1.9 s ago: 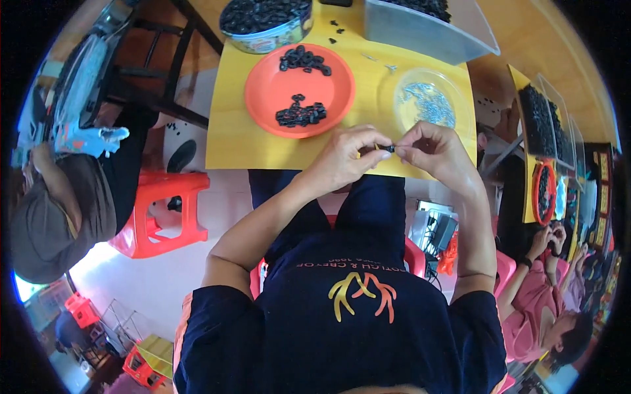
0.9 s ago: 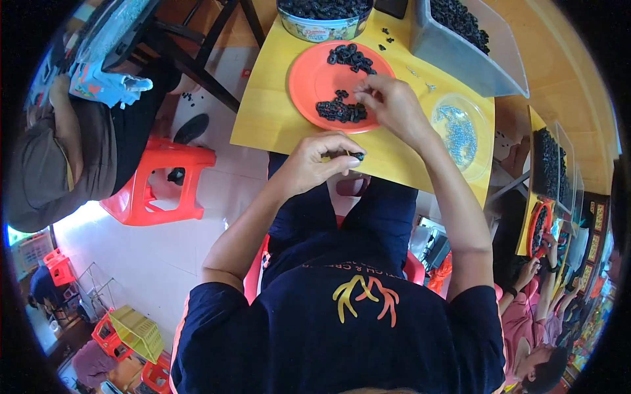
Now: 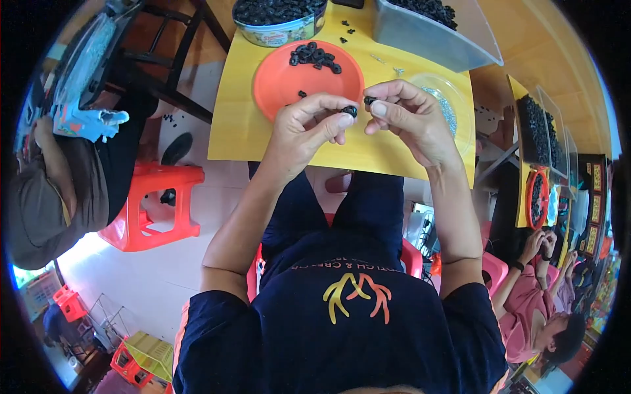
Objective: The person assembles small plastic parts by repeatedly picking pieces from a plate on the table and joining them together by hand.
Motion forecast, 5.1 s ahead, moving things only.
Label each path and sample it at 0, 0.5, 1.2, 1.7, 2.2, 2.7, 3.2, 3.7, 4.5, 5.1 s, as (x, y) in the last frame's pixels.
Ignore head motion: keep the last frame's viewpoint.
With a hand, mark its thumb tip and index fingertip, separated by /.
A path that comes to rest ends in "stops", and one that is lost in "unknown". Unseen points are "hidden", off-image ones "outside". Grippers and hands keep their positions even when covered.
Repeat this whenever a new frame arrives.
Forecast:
black oval plastic shell: (342, 131) (373, 114) (382, 117) (381, 118) (373, 140) hidden hidden hidden (428, 171) (426, 153)
small black plastic plunger: (369, 101) (384, 111) (390, 112) (390, 114) (388, 139) hidden hidden hidden hidden (438, 156)
right hand: (379, 106)/(369, 94) (396, 111)/(385, 101) (396, 117)/(392, 106) (393, 120)/(394, 117) (395, 151)/(399, 149) (364, 173)/(369, 174) (379, 176)/(379, 175) (392, 177)/(388, 174) (440, 177)/(419, 164) (448, 157)/(411, 140)

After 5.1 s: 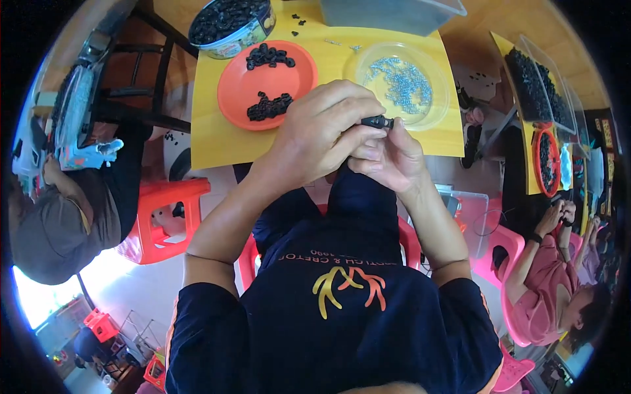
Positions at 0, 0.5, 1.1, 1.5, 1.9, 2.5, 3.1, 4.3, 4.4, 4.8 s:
black oval plastic shell: (373, 122) (362, 121) (218, 22) hidden hidden hidden hidden hidden hidden hidden
small black plastic plunger: (388, 123) (372, 118) hidden hidden hidden hidden hidden hidden hidden hidden
black oval plastic shell: hidden hidden hidden hidden (288, 72) (288, 81) (318, 97) (342, 86) (346, 86) (351, 85)
tiny metal spring: hidden hidden hidden hidden hidden hidden hidden (385, 69) (373, 79) (365, 84)
left hand: (367, 129)/(379, 109) (367, 129)/(367, 106) (229, 24)/(221, 15) (272, 51)/(274, 46) (291, 76)/(287, 70) (286, 82)/(293, 74) (315, 102)/(321, 89) (330, 87)/(338, 77) (333, 85)/(341, 75) (337, 86)/(347, 74)
right hand: (401, 122)/(357, 113) (382, 115)/(351, 106) (314, 133)/(311, 129) (316, 139)/(315, 137) (320, 154)/(316, 150) (385, 86)/(384, 80) (377, 91)/(379, 87) (394, 72)/(387, 67) (383, 80)/(376, 74) (374, 84)/(367, 79)

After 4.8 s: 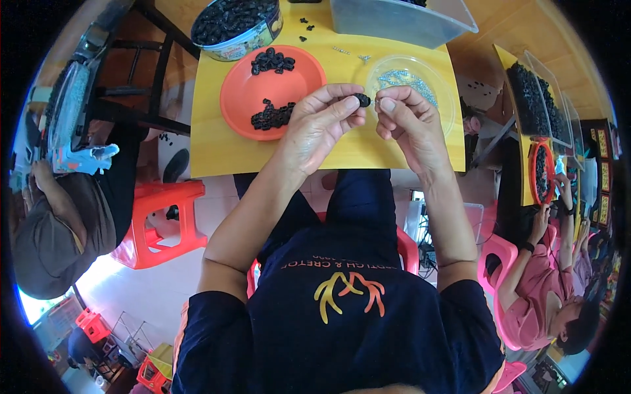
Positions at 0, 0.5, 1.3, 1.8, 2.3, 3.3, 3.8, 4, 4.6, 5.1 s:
black oval plastic shell: (362, 100) (356, 135) (246, 140) (283, 113) (307, 109) (321, 122) (328, 118) (334, 122) (343, 130) (335, 114)
small black plastic plunger: hidden hidden hidden (299, 103) (317, 107) (332, 117) (339, 115) (344, 118) (356, 131) (349, 112)
left hand: (349, 101)/(358, 88) (346, 136)/(353, 123) (243, 147)/(243, 134) (276, 121)/(280, 107) (300, 117)/(304, 103) (320, 128)/(322, 117) (325, 125)/(325, 115) (331, 127)/(332, 118) (342, 141)/(345, 124) (327, 121)/(331, 103)
right hand: (386, 102)/(379, 95) (364, 131)/(362, 124) (273, 96)/(274, 88) (307, 100)/(300, 94) (326, 104)/(321, 100) (335, 122)/(342, 123) (341, 119)/(346, 120) (345, 122)/(347, 124) (368, 126)/(335, 123) (365, 116)/(333, 116)

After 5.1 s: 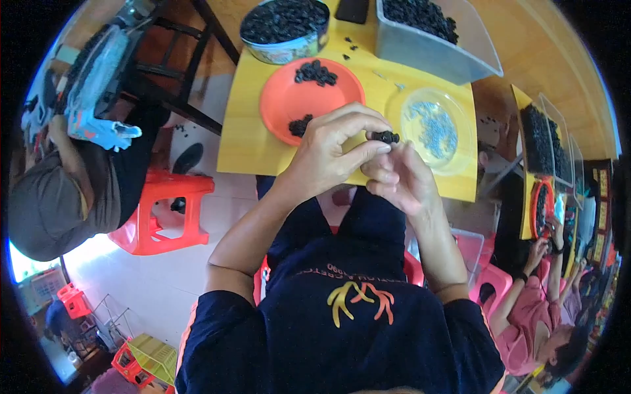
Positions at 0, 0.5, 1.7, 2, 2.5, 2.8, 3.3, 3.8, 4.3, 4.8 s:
black oval plastic shell: (382, 137) (268, 16) hidden hidden hidden hidden hidden hidden hidden hidden
black oval plastic shell: hidden hidden hidden hidden (326, 100) (341, 110) (370, 131) (372, 135) (392, 143) (376, 146)
left hand: (373, 142)/(380, 127) (273, 19)/(265, 8) (333, 99)/(335, 93) (331, 99)/(332, 94) (323, 104)/(329, 95) (336, 115)/(342, 105) (367, 137)/(371, 122) (372, 140)/(371, 132) (391, 147)/(394, 139) (374, 153)/(378, 144)
right hand: (408, 143)/(378, 138) (362, 155)/(356, 155) (361, 157)/(353, 158) (359, 178)/(352, 176) (432, 133)/(431, 130) (410, 119)/(411, 116) (408, 119)/(409, 117) (420, 126)/(421, 122) (409, 141)/(404, 132) (387, 163)/(384, 146)

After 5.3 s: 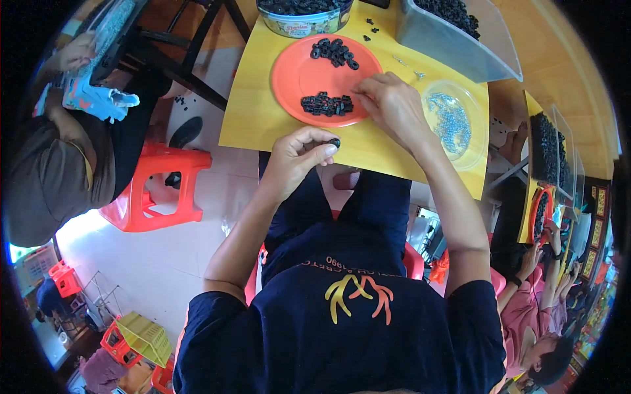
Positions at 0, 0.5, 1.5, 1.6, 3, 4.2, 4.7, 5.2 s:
black oval plastic shell: (334, 143) (326, 134) (370, 99) (371, 99) (361, 91) (369, 103) (375, 108) (380, 112)
small black plastic plunger: hidden hidden (381, 96) (382, 96) (373, 89) (381, 100) (385, 106) (388, 112)
left hand: (333, 148)/(336, 141) (323, 139)/(327, 131) (366, 105)/(369, 93) (367, 106)/(370, 93) (357, 96)/(359, 87) (365, 106)/(367, 99) (372, 112)/(374, 104) (377, 115)/(380, 109)
right hand: (363, 97)/(364, 90) (351, 85)/(355, 78) (395, 99)/(379, 88) (394, 100)/(379, 88) (386, 88)/(377, 79) (389, 102)/(382, 93) (391, 109)/(384, 106) (394, 118)/(395, 120)

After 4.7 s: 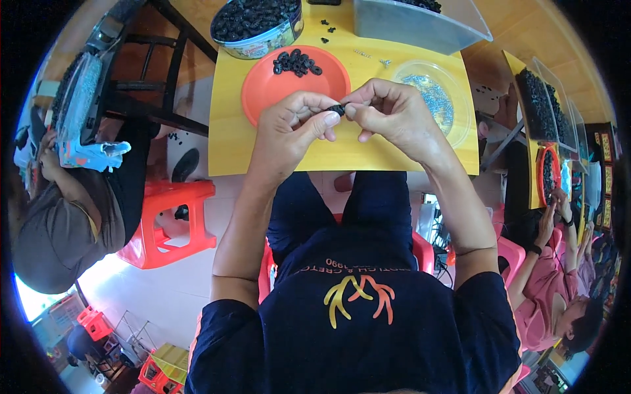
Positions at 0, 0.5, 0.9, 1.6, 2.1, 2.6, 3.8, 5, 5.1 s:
black oval plastic shell: (336, 110) (343, 112) (345, 113) (344, 118) (349, 121) (359, 123) (234, 17) hidden hidden
small black plastic plunger: (345, 105) (352, 110) (354, 111) (353, 116) (357, 122) (373, 123) hidden hidden hidden
left hand: (333, 115)/(335, 106) (341, 116)/(343, 109) (341, 117)/(344, 112) (342, 122)/(344, 116) (344, 124)/(346, 117) (361, 134)/(366, 113) (247, 19)/(239, 12) (302, 81)/(304, 75) (297, 82)/(299, 77)
right hand: (350, 107)/(346, 106) (359, 115)/(362, 115) (359, 117)/(362, 118) (356, 119)/(359, 120) (364, 121)/(358, 123) (383, 118)/(351, 116) (347, 133)/(345, 136) (441, 115)/(441, 109) (435, 120)/(435, 114)

